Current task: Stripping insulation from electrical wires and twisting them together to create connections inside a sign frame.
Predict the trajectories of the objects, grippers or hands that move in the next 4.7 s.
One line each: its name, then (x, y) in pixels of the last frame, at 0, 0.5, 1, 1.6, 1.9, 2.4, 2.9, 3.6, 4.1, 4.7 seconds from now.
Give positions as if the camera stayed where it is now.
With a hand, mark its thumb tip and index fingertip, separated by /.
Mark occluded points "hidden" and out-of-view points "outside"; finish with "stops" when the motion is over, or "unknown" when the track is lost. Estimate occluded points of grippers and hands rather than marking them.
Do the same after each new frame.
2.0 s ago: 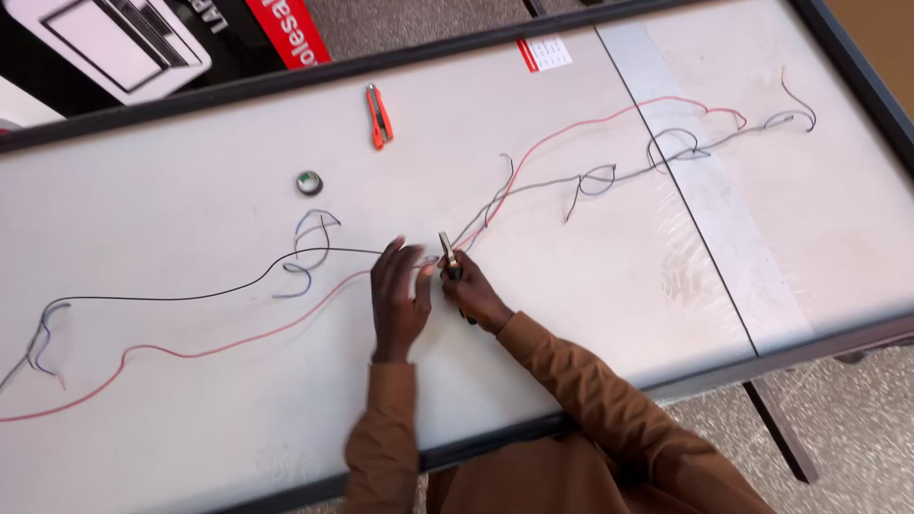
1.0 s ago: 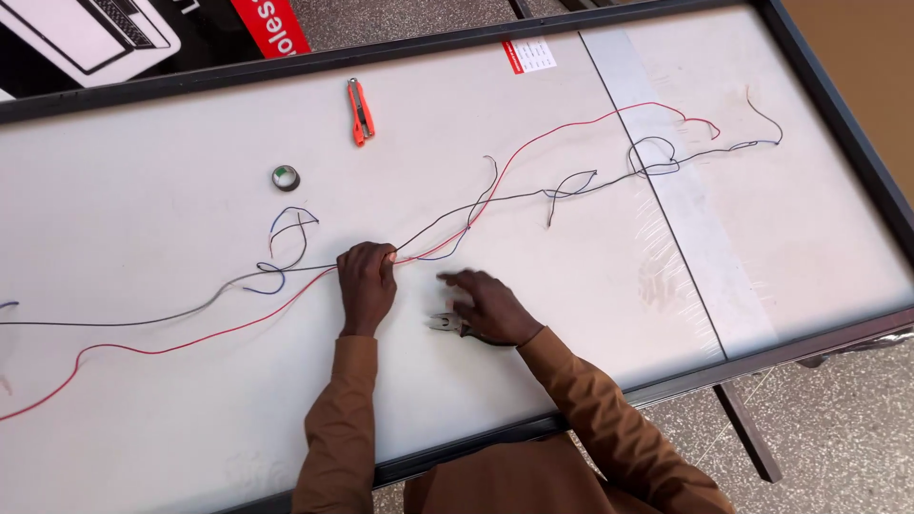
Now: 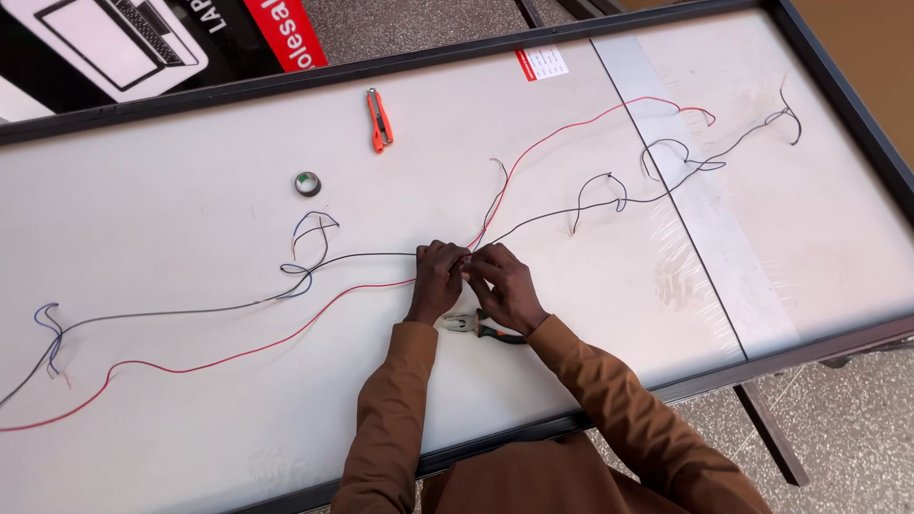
long black wire: (450, 254) (451, 253) (451, 257) (442, 256) (448, 257) (455, 259) (459, 260) (453, 257) (461, 265) (470, 269)
left hand: (466, 259)/(470, 258) (470, 257)/(469, 259) (470, 260)/(469, 258) (463, 259)/(453, 254) (464, 262)/(459, 258) (469, 261)/(471, 260) (470, 261)/(473, 261) (459, 252)/(464, 251) (474, 268)/(475, 266) (475, 274)/(479, 279)
right hand: (468, 270)/(462, 274) (489, 251)/(469, 249) (486, 236)/(489, 236) (467, 247)/(473, 248) (473, 250)/(476, 251) (477, 251)/(481, 250) (484, 247)/(479, 240) (473, 259)/(470, 260) (477, 278)/(474, 263) (495, 272)/(486, 267)

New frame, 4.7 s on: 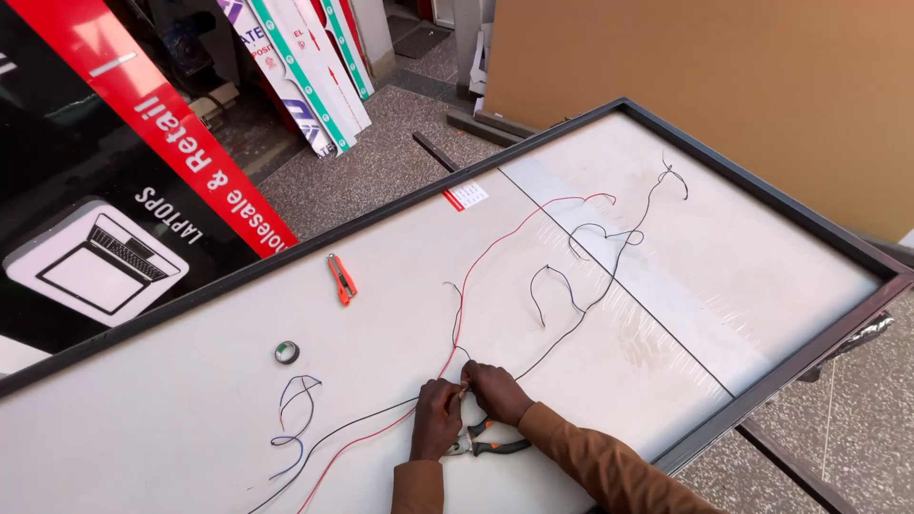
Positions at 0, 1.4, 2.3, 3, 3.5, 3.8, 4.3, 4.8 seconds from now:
right hand: (476, 386)/(467, 384) (467, 391)/(458, 392) (455, 400)/(457, 397) (453, 390)/(444, 354) (469, 389)/(457, 383) (461, 388)/(459, 387) (475, 395)/(458, 376) (458, 380)/(459, 385)

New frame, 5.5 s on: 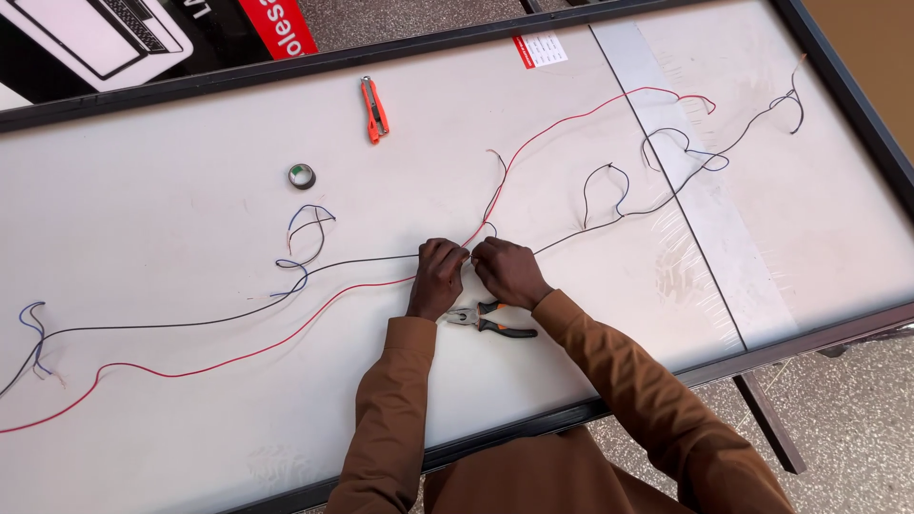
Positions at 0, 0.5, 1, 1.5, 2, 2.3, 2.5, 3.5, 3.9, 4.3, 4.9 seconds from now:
long black wire: (457, 256) (454, 254) (458, 253) (451, 255) (455, 254) (455, 253) (455, 254) (456, 251) (461, 254) (442, 264) (330, 287)
long red wire: (454, 256) (452, 259) (455, 258) (450, 259) (450, 257) (448, 260) (448, 260) (462, 251) (470, 258) (455, 268) (339, 297)
left hand: (461, 256)/(469, 258) (461, 253)/(466, 255) (466, 253)/(472, 255) (458, 251)/(464, 252) (460, 253)/(469, 254) (459, 250)/(465, 250) (461, 251)/(466, 252) (457, 249)/(463, 250) (463, 251)/(468, 253) (445, 263)/(444, 265) (329, 288)/(321, 288)
right hand: (479, 262)/(480, 261) (474, 255)/(477, 254) (477, 251)/(476, 261) (476, 255)/(471, 254) (474, 251)/(473, 263) (478, 252)/(476, 246) (475, 251)/(485, 258) (470, 251)/(472, 252) (477, 250)/(478, 263) (484, 250)/(472, 241) (507, 328)/(510, 294)

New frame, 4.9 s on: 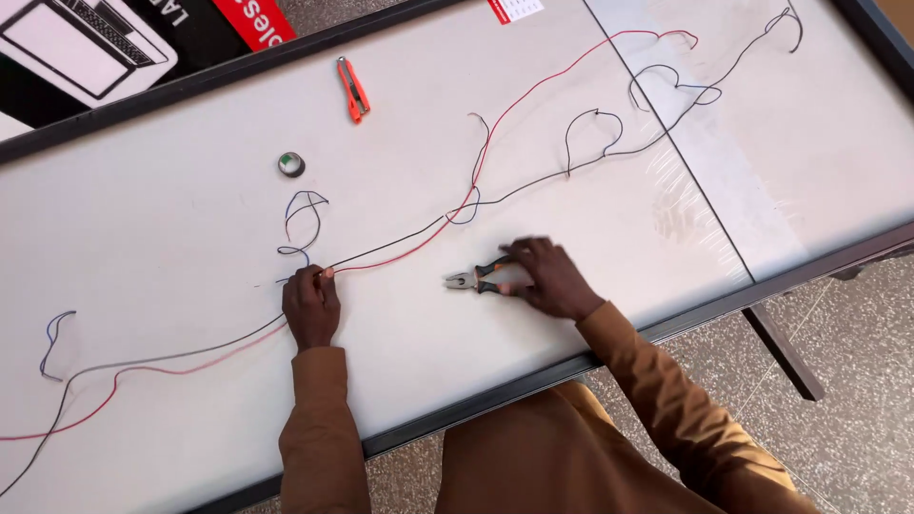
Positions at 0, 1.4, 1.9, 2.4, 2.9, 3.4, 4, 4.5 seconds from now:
pliers with black and orange handles: (484, 280) (347, 300) (323, 307) (336, 283) (331, 259) (333, 262) (340, 256) (346, 268)
long black wire: (328, 268) (244, 292) (239, 286) (230, 271) (230, 268) (260, 251) (274, 232) (257, 252)
long red wire: (331, 273) (132, 335) (77, 322) (76, 312) stops
left hand: (328, 269)/(320, 269) (258, 276)/(255, 290) (254, 272)/(255, 276) (245, 261)/(246, 266) (246, 259)/(245, 263) (264, 243)/(282, 229) (274, 226)/(289, 226) (262, 255)/(264, 260)
right hand: (502, 289)/(503, 256) (332, 327)/(331, 292) (299, 319)/(306, 315) (313, 301)/(322, 273) (312, 270)/(317, 254) (309, 272)/(314, 257) (323, 265)/(322, 254) (328, 278)/(327, 257)

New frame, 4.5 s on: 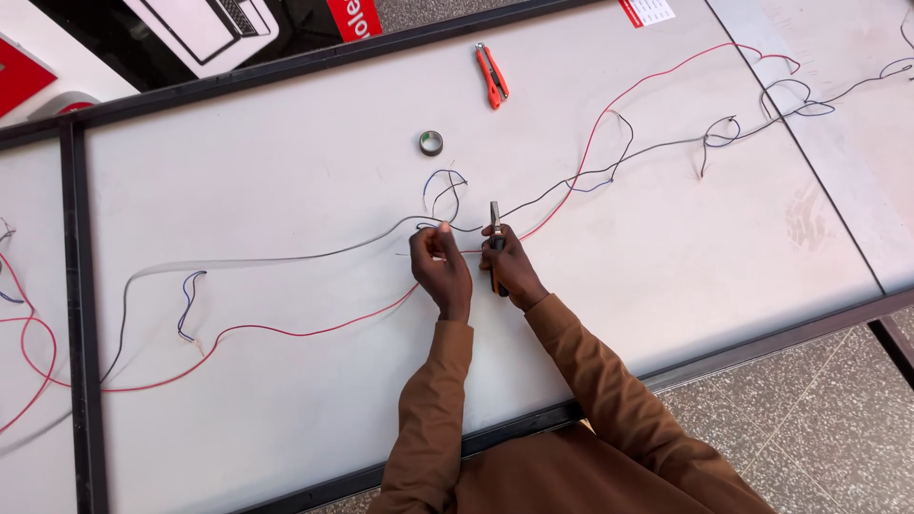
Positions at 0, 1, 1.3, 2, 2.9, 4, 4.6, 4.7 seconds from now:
pliers with black and orange handles: (497, 247) (483, 308) stops
long black wire: (436, 223) (451, 197) (449, 185) (455, 192) (467, 217) (469, 226) stops
short blue and black wire lead: (444, 177) (445, 169) (452, 169) (468, 170) (459, 188) stops
left hand: (442, 226)/(439, 232) (477, 194)/(475, 197) (467, 183)/(468, 187) (473, 187)/(471, 190) (480, 226)/(485, 218) stops
right hand: (484, 256)/(481, 235) (454, 182)/(450, 156) (460, 182)/(455, 184) (470, 165)/(466, 161) (487, 234)/(482, 234) (497, 217)/(493, 218) stops

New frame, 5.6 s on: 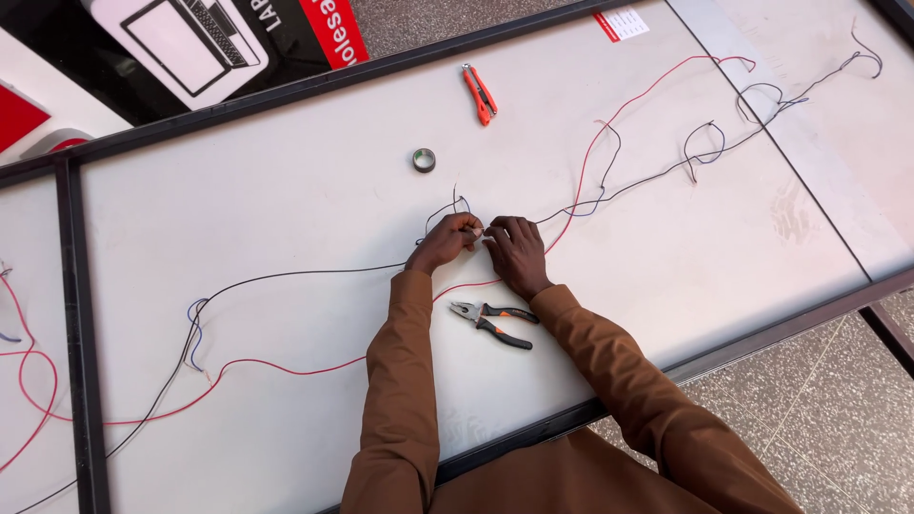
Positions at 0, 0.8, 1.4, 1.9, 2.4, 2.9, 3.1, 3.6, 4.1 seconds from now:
left hand: (479, 231)/(482, 234) (483, 234)/(488, 236) (483, 238)/(488, 239) (486, 233)/(489, 234) (489, 237)/(493, 228) (492, 243)/(499, 242) (496, 241)/(500, 242) (491, 239)/(496, 245) (484, 239)/(489, 239)
right hand: (485, 237)/(487, 234) (498, 224)/(495, 223) (490, 232)/(492, 235) (499, 247)/(494, 232) (499, 229)/(497, 229) (506, 235)/(501, 232) (507, 257)/(499, 243) (500, 247)/(496, 241) (498, 236)/(499, 234)

